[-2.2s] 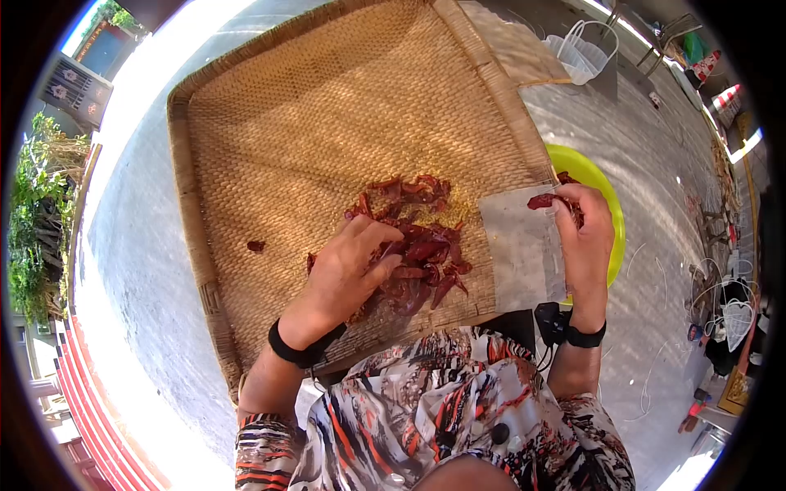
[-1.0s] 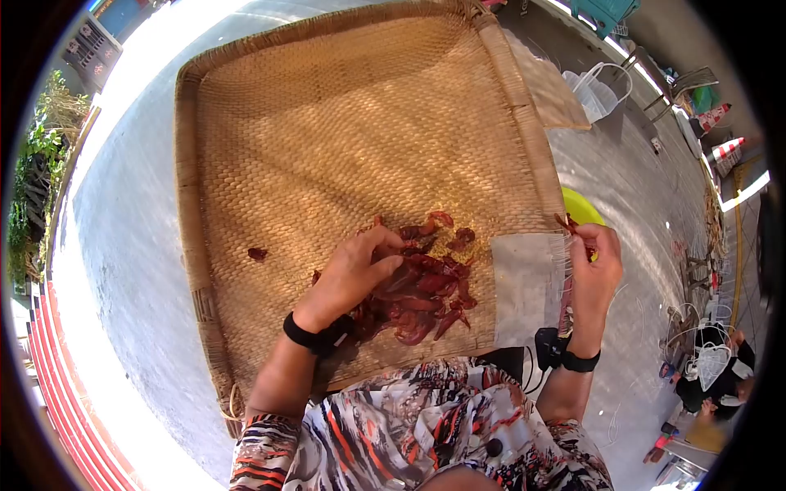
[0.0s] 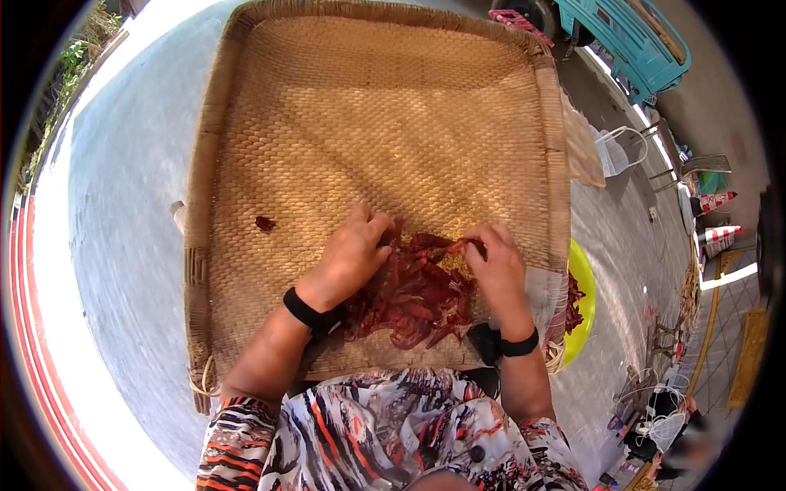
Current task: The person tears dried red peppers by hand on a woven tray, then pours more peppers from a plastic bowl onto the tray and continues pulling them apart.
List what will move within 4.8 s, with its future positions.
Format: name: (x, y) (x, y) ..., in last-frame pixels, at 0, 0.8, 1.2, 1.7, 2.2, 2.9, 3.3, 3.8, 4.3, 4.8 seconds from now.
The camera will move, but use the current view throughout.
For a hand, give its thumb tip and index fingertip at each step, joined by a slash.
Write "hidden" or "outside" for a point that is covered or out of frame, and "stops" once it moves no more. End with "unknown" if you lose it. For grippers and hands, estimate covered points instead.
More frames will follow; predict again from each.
bunch of dried red peppers: (472, 245) (442, 244) (427, 244) (538, 260) hidden hidden hidden hidden hidden hidden
bunch of dried red peppers: hidden hidden hidden hidden hidden (401, 242) (575, 276) hidden hidden hidden
left hand: (386, 251)/(392, 229) (374, 243)/(376, 229) (374, 244)/(372, 229) (387, 241)/(375, 229) (390, 237)/(377, 229) (380, 237)/(381, 226) (267, 219)/(262, 201) (416, 285)/(415, 272) (418, 308)/(435, 287) (459, 308)/(462, 286)
right hand: (473, 247)/(473, 236) (462, 265)/(469, 256) (430, 247)/(431, 234) (536, 267)/(542, 256) (472, 277)/(477, 258) (409, 248)/(411, 240) (568, 283)/(577, 273) (473, 310)/(476, 291) (583, 305)/(593, 296) (469, 323)/(473, 291)

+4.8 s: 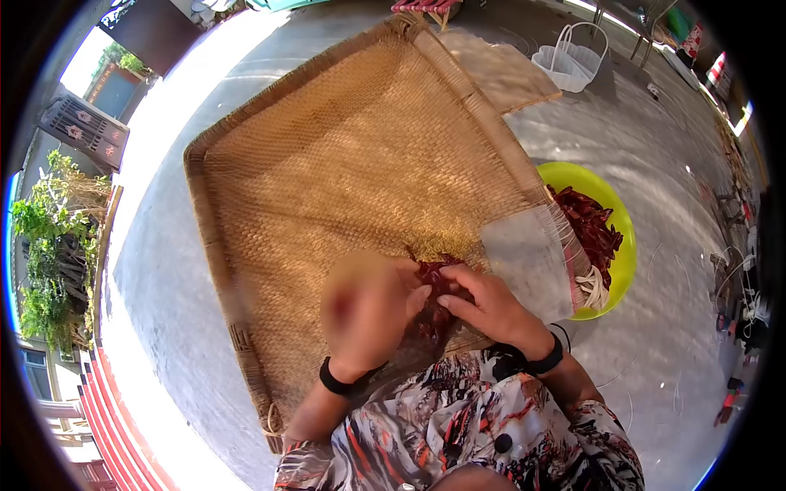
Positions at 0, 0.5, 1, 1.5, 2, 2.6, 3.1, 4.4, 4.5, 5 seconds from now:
bunch of dried red peppers: (445, 280) (585, 213) hidden hidden hidden hidden hidden hidden hidden hidden
bunch of dried red peppers: hidden hidden hidden (472, 279) (575, 227) hidden hidden hidden hidden hidden
left hand: (424, 291)/(416, 271) (425, 291)/(426, 262) (430, 291)/(435, 278) (456, 293)/(464, 276) (432, 313)/(433, 287) (419, 304)/(416, 297) (415, 290)/(413, 283) (425, 291)/(425, 277) (413, 282)/(414, 271) (377, 237)/(396, 231)
right hand: (446, 300)/(443, 269) (588, 227)/(599, 204) (470, 283)/(471, 257) (481, 278)/(479, 266) (578, 234)/(581, 222) (454, 321)/(448, 297) (592, 241)/(604, 219) (435, 292)/(434, 272) (458, 277)/(458, 259) (456, 304)/(454, 282)

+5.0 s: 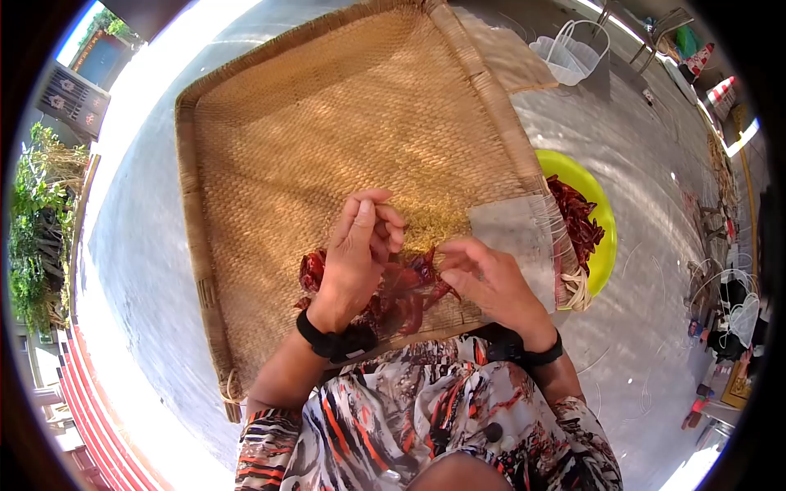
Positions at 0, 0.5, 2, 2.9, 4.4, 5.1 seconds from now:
left hand: (366, 202)/(387, 197) (410, 281)/(410, 246) (421, 286)/(426, 249) (383, 260)/(377, 238) (375, 273)/(373, 263) (371, 294)/(370, 265)
right hand: (446, 277)/(443, 255) (583, 221)/(597, 202) (436, 264)/(434, 243) (533, 239)/(541, 216) (492, 260)/(498, 215) (563, 220)/(572, 204)

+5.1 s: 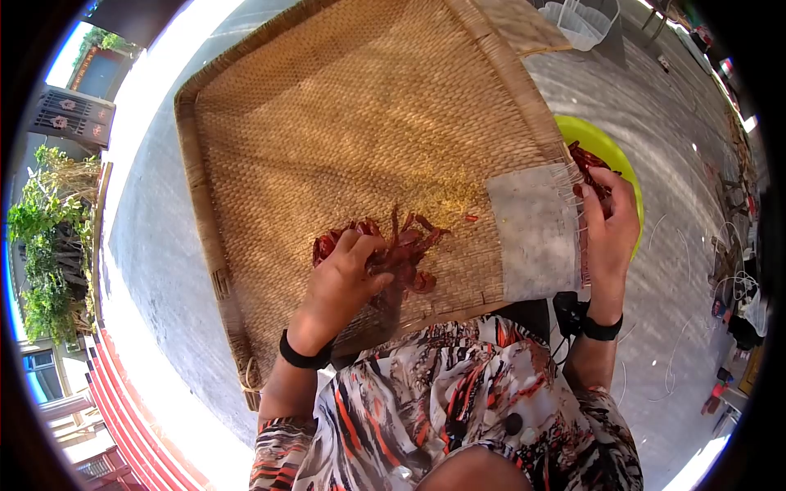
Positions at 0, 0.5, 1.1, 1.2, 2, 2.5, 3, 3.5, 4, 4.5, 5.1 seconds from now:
bunch of dried red peppers: hidden (416, 255) (571, 184) (615, 186) hidden hidden hidden hidden hidden hidden hidden
left hand: (384, 275)/(381, 245) (390, 265)/(393, 258) (370, 260)/(371, 245) (372, 255)/(373, 241) (438, 250)/(442, 226) (476, 274)/(492, 236) (385, 246)/(392, 211) (397, 283)/(414, 252) (405, 292)/(408, 267) (399, 278)/(393, 256) (389, 271)/(389, 256)
right hand: (586, 189)/(595, 172) (429, 281)/(416, 248) (567, 198)/(571, 174) (600, 191)/(613, 164) (455, 245)/(447, 225) (478, 250)/(466, 235) (627, 198)/(633, 178) (607, 220)/(613, 202) (536, 251)/(531, 232) (420, 267)/(421, 251) (603, 189)/(612, 175)

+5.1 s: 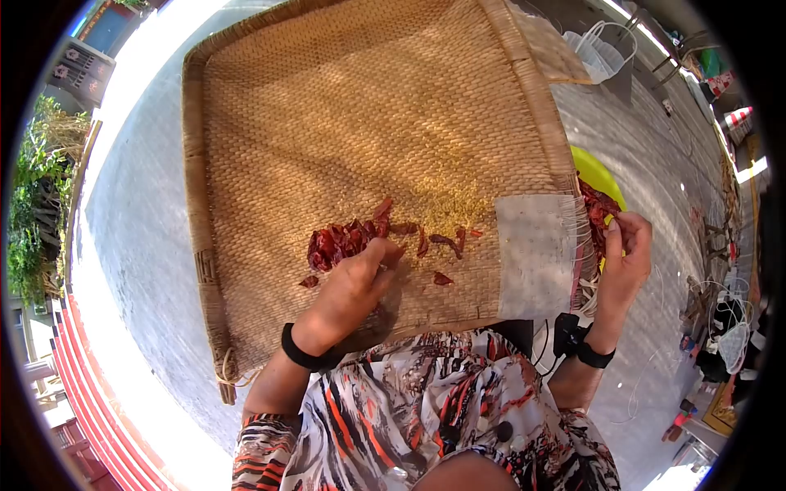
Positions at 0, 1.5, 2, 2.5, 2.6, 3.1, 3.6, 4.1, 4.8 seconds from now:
curved dried red pepper: hidden hidden (422, 253) (509, 239) (565, 217) hidden hidden hidden hidden
left hand: (393, 276)/(395, 260) (425, 266)/(422, 232) (391, 284)/(393, 271) (418, 258)/(425, 236) (401, 248)/(410, 225) (400, 241)/(401, 230) (438, 261)/(444, 241) (435, 273)/(440, 232) (425, 266)/(424, 249)
right hand: (607, 224)/(617, 213) (435, 253)/(433, 241) (621, 213)/(630, 203) (523, 239)/(527, 223) (585, 221)/(593, 203) (546, 230)/(545, 211) (539, 243)/(545, 218) (611, 221)/(621, 208) (466, 254)/(465, 243)

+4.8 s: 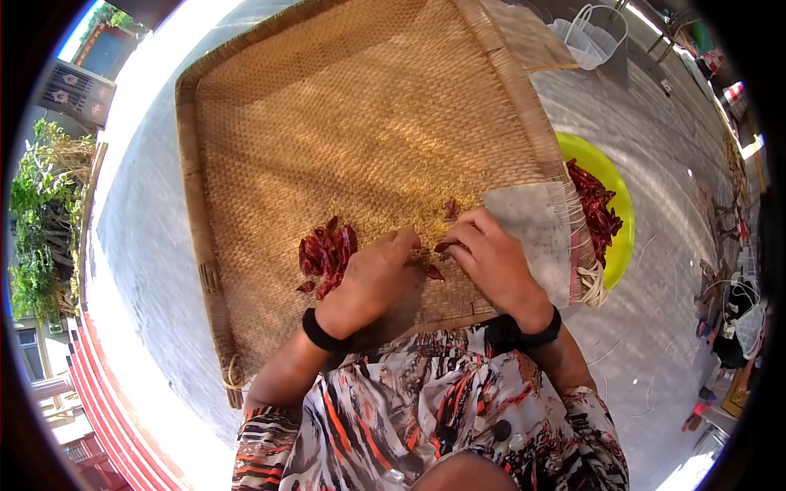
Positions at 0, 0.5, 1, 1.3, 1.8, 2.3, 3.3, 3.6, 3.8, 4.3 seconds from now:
dried red pepper: hidden hidden hidden hidden hidden hidden (408, 232) (557, 175) hidden hidden
thin dried red pepper: hidden hidden hidden hidden hidden hidden hidden (388, 244) (401, 244) (453, 238)
broad dried red pepper: hidden hidden hidden hidden hidden hidden (387, 263) (390, 263) (399, 268) (420, 265)
left hand: (415, 266)/(412, 249) (382, 263)/(383, 247) (387, 279)/(383, 262) (404, 288)/(403, 273) (419, 281)/(420, 260) (318, 243)/(323, 237) (375, 266)/(372, 253) (369, 265)/(368, 251) (377, 266)/(378, 248) (397, 272)/(398, 252)
right hand: (454, 251)/(452, 240) (440, 273)/(439, 261) (571, 219)/(579, 202) (436, 276)/(440, 265) (426, 281)/(423, 272) (599, 199)/(602, 188) (419, 252)/(416, 230) (557, 200)/(567, 183) (590, 203)/(600, 190) (477, 237)/(475, 229)

